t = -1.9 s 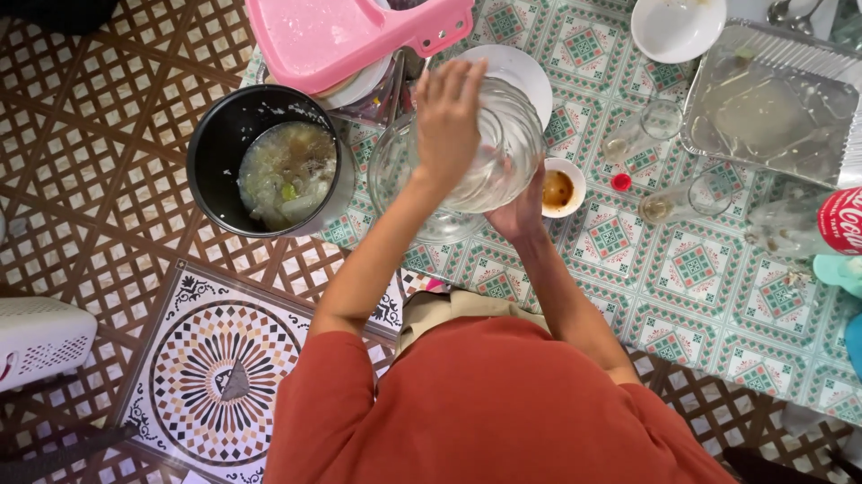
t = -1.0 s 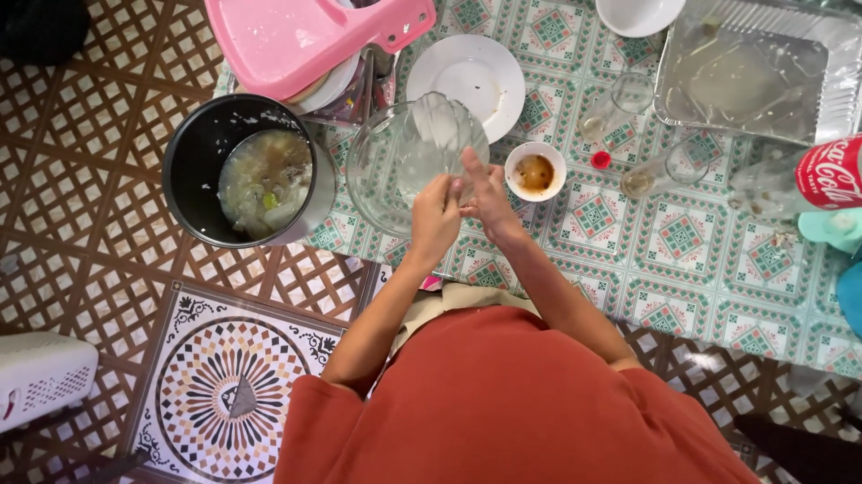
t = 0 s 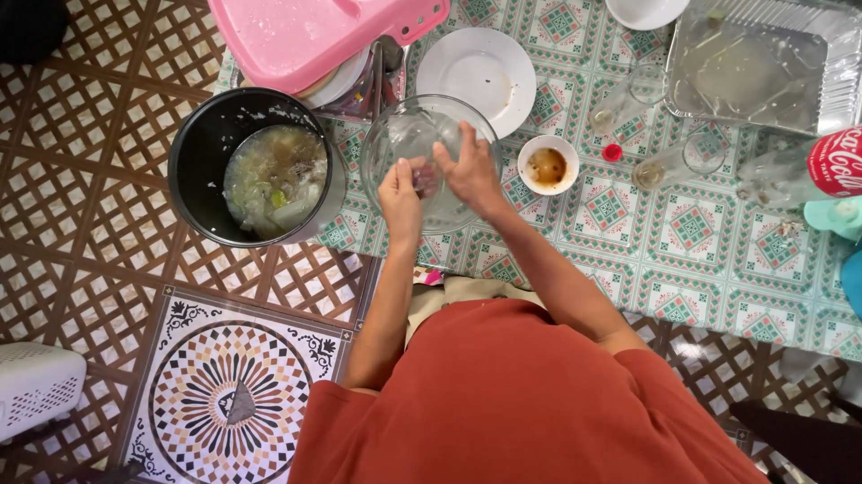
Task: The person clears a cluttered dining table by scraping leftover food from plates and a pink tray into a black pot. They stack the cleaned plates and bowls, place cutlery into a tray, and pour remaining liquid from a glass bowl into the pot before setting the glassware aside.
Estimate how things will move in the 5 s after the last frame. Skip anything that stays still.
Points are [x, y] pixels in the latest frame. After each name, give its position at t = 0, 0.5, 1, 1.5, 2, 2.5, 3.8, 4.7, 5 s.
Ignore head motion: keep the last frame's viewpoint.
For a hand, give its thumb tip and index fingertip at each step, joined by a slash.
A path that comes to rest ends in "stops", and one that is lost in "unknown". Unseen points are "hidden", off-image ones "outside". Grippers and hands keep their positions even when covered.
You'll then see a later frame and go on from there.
small swirled glass bowl: [408, 156] [401, 161] [406, 156] [411, 181] [414, 191] [505, 78] [502, 65] stops
small swirled glass bowl: [438, 164] [442, 161] [555, 83] [521, 63] [494, 66] [500, 70] stops
large clear glass bowl: [431, 164] [431, 164] [431, 164] [431, 164] [431, 164] [431, 164] [439, 172] [311, 89] [280, 90]
left hand: [407, 160]/[432, 165] [379, 161]/[405, 159] [402, 158]/[403, 161] [409, 181]/[411, 192] [407, 189]/[412, 192] [518, 99]/[511, 110] [437, 165]/[419, 146] [361, 164]/[366, 151] [368, 162]/[363, 148]
right hand: [435, 143]/[459, 122] [473, 149]/[485, 105] [598, 89]/[604, 72] [559, 75]/[574, 72] [530, 77]/[542, 78] [560, 94]/[553, 98] [485, 197]/[486, 175] [374, 88]/outside [333, 109]/[291, 34]

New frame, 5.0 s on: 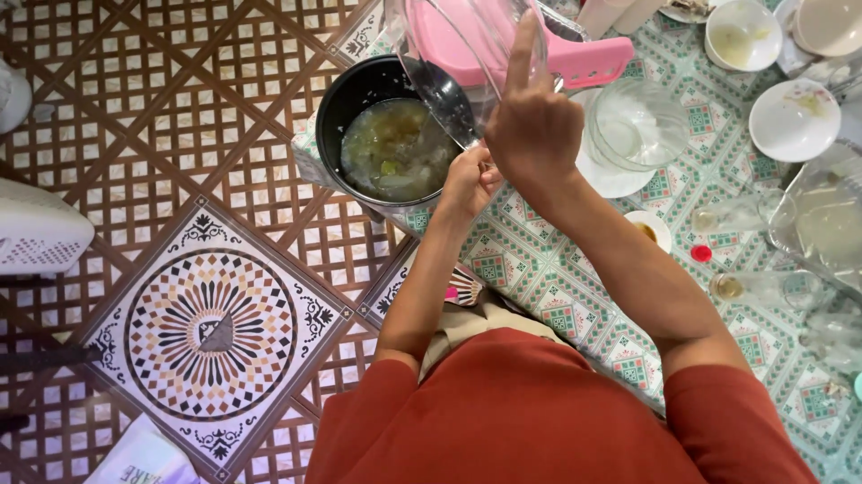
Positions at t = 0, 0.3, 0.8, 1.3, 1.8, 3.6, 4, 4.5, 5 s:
large clear glass bowl: [474, 60] [554, 85] [555, 207] [544, 198] [538, 201] stops
plastic Coca-Cola bottle: [835, 342] [835, 342] [835, 342] [835, 342] [835, 342] hidden [840, 385] [793, 358] [810, 362]
red bottle cap: [700, 253] [700, 253] [700, 253] [700, 253] [700, 253] [700, 253] [759, 273] outside outside
left hand: [492, 156]/[494, 142] [508, 181]/[501, 158] [512, 245]/[501, 225] [511, 238]/[494, 235] [602, 294]/[577, 291] [686, 283]/[705, 267] [687, 254]/[697, 243] outside [836, 333]/outside
right hand: [519, 96]/[538, 19] [624, 146]/[654, 89] [592, 255]/[602, 238] [596, 236]/[588, 234] [663, 302]/[636, 293] unknown

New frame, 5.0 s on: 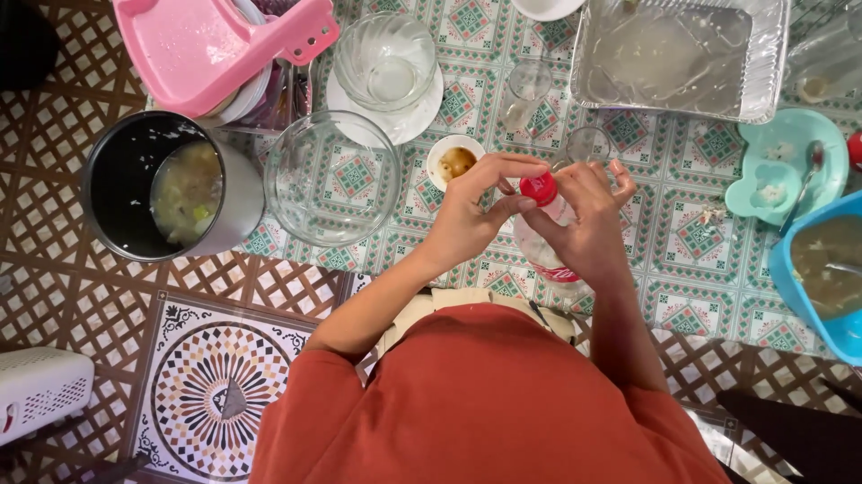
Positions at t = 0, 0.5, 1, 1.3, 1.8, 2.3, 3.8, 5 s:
plastic Coca-Cola bottle: [550, 231] [510, 252] [285, 440] outside outside [210, 309] [206, 312] hidden
red bottle cap: [537, 187] [509, 208] [261, 412] outside outside [225, 300] [202, 300] hidden
left hand: [536, 197]/[543, 165] [476, 185]/[478, 156] [344, 331]/[350, 293] [229, 417]/[212, 375] [192, 412]/[175, 416] [196, 393]/[159, 405] [250, 363]/[227, 331] [570, 113]/[566, 21]
right hand: [517, 204]/[538, 191] [488, 228]/[502, 203] [362, 316]/[365, 303] [247, 382]/[255, 366] [192, 430]/[204, 405] [272, 291]/[268, 278] [339, 322]/[357, 295] [588, 162]/[665, 114]

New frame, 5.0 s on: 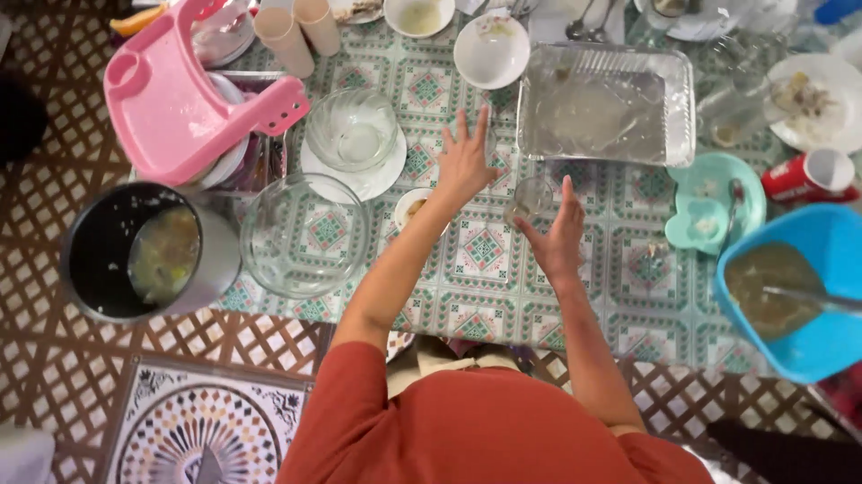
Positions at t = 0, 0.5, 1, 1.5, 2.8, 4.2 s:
tall clear drinking glass: hidden [472, 120] [324, 55] [308, 68] [332, 72] hidden
tall drinking glass with brown residue: [531, 203] [527, 182] [433, 68] [338, 50] [374, 66] hidden
blue plastic basin with ladle: [797, 289] [797, 289] [797, 289] [797, 289] [797, 289] [545, 254]
left hand: [499, 176]/[483, 107] [478, 126]/[470, 93] [338, 60]/[323, 30] [329, 87]/[311, 53] [543, 157]/[541, 120] [505, 294]/[486, 266]
right hand: [512, 217]/[567, 176] [505, 186]/[537, 156] [412, 73]/[437, 26] [332, 63]/[347, 24] [745, 223]/[768, 215] [628, 286]/[655, 277]

